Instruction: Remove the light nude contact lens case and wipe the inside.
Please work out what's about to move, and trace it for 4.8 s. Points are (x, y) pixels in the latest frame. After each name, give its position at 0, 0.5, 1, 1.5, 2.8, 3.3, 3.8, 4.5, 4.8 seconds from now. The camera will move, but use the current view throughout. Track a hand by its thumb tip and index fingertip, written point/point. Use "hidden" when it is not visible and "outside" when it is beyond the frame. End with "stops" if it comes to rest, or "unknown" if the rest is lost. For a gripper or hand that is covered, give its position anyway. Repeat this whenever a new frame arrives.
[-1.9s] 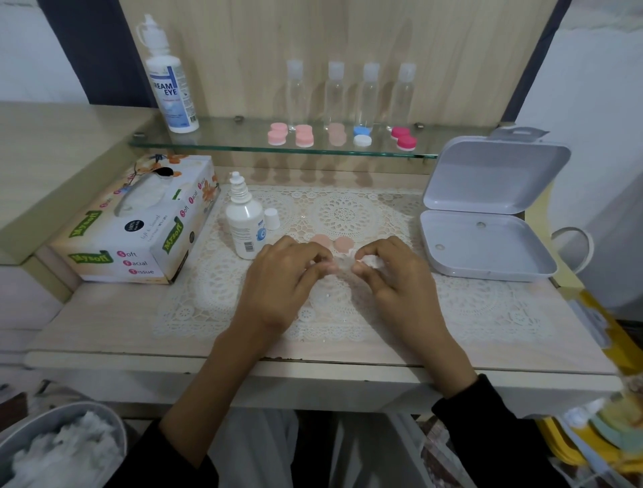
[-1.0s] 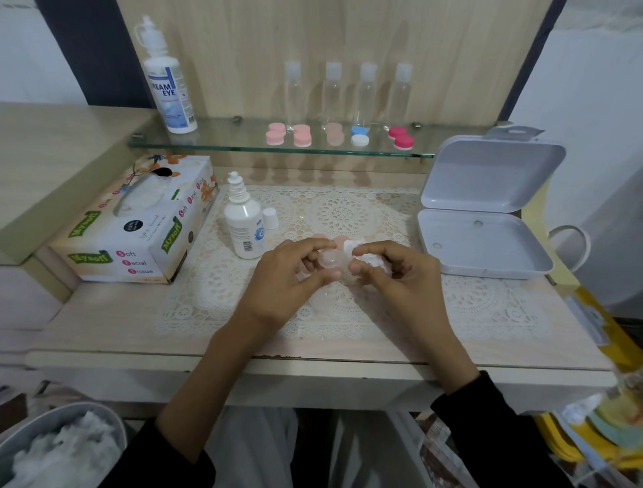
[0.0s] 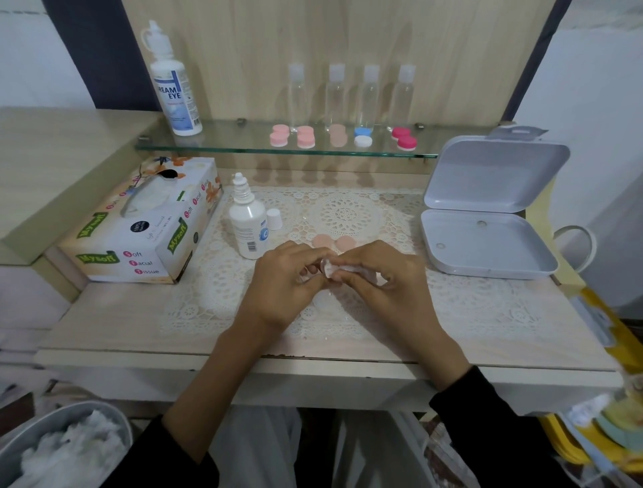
clear contact lens case base: (325, 269) (324, 267) (324, 265) (321, 265) (325, 266) (334, 257) (336, 257) (339, 265) (333, 266)
crumpled white tissue: (357, 273) (359, 287) (368, 274) (365, 280) (369, 284) (385, 268) (374, 266) (382, 265) (383, 262)
left hand: (341, 275)/(340, 252) (328, 281)/(340, 266) (339, 276)/(338, 245) (333, 277)/(334, 246) (338, 280)/(338, 249) (331, 267)/(326, 234) (325, 264)/(331, 236) (333, 278)/(333, 260) (328, 275)/(333, 258)
right hand: (337, 267)/(334, 256) (330, 274)/(328, 266) (343, 260)/(344, 257) (337, 266)/(337, 262) (342, 269)/(341, 266) (360, 257)/(359, 254) (351, 267)/(348, 248) (359, 260)/(358, 255) (364, 257)/(364, 246)

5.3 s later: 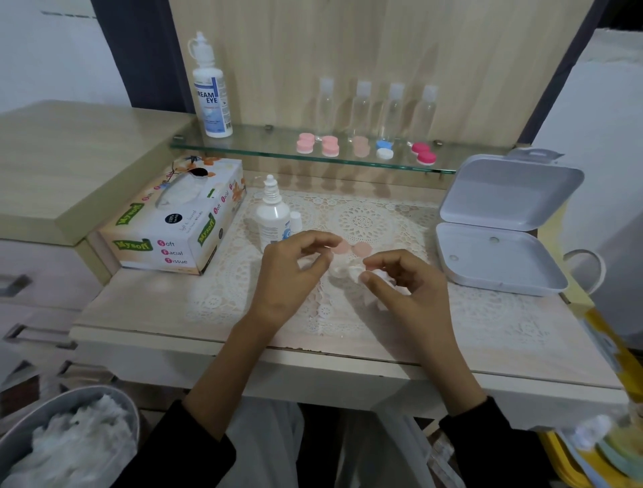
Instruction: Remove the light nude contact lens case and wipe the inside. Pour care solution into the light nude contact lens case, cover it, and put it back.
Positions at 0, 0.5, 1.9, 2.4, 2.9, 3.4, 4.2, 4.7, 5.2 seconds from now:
crumpled white tissue: (387, 282) (274, 298) outside outside hidden hidden hidden hidden hidden
small white solution bottle: (273, 217) (273, 217) (273, 217) (273, 217) (273, 217) (273, 217) (273, 217) (275, 219) (294, 249)
left hand: (329, 253)/(340, 238) (226, 260)/(238, 245) outside outside (126, 287)/(138, 274) (329, 274)/(327, 260) (339, 251)/(335, 238) (295, 235)/(280, 209) (284, 268)/(295, 229)
right hand: (363, 274)/(365, 265) (263, 297)/(262, 287) outside outside (172, 294)/(150, 284) (364, 265)/(356, 252) (353, 276)/(361, 254) stops

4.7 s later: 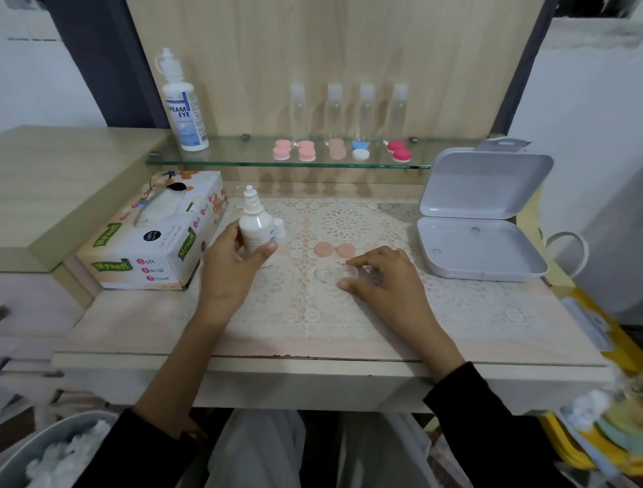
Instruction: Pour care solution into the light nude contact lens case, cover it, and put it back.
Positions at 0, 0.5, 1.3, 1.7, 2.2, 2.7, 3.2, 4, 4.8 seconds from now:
small white solution bottle: (256, 227) (278, 255) (283, 253) (285, 252) (285, 250) (285, 249) (285, 250) (300, 250) (308, 253)
left hand: (277, 242)/(260, 217) (269, 275)/(277, 236) (257, 266)/(284, 231) (262, 263)/(291, 230) (266, 265)/(292, 233) (267, 264)/(292, 233) (269, 264)/(292, 233) (292, 268)/(308, 228) (288, 266)/(311, 233)

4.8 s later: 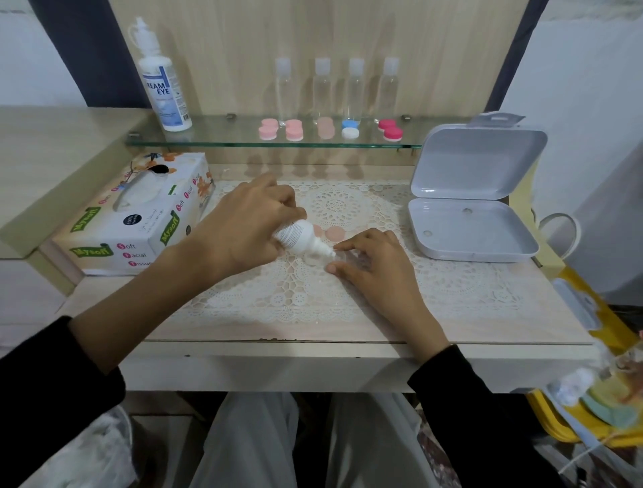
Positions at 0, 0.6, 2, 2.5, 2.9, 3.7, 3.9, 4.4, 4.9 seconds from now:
light nude lens case cap: (316, 230) (316, 230) (316, 230) (316, 230) (315, 238) (313, 254) stops
small white solution bottle: (295, 235) (295, 236) (236, 214) stops
left hand: (276, 249)/(298, 215) (276, 250)/(297, 216) (256, 227)/(230, 202) (265, 222)/(270, 200) (308, 234)/(326, 224) (323, 255)/(323, 240) (323, 257)/(324, 242) (319, 265)/(336, 233) (317, 259)/(323, 241)

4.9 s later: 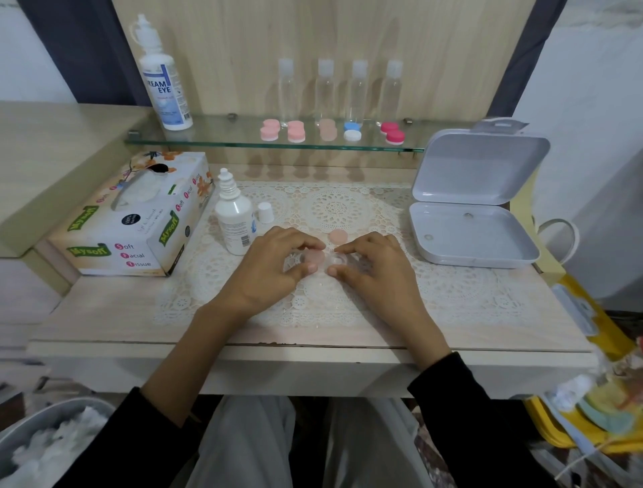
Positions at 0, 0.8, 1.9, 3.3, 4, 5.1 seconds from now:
light nude lens case cap: (338, 236) (338, 236) (338, 236) (336, 238) (338, 251) (336, 257)
right hand: (326, 263)/(336, 243) (326, 263)/(335, 244) (326, 264)/(333, 245) (342, 236)/(329, 227) (348, 252)/(330, 239) (324, 266)/(331, 241)

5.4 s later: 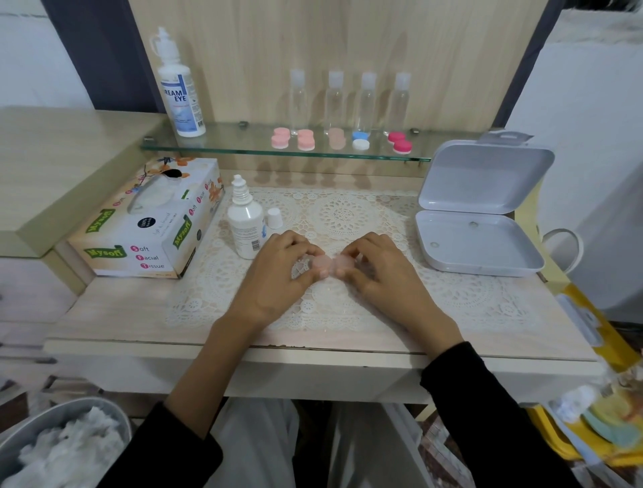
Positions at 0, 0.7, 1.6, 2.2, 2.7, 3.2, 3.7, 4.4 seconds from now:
light nude lens case cap: (321, 264) (321, 263) (321, 264) (322, 265) (321, 265) (322, 265) (321, 262) (331, 249)
left hand: (327, 269)/(323, 251) (326, 269)/(323, 250) (327, 271)/(325, 253) (327, 270)/(325, 251) (326, 270)/(323, 251) (327, 272)/(325, 254) (329, 265)/(323, 247) (317, 269)/(310, 242)

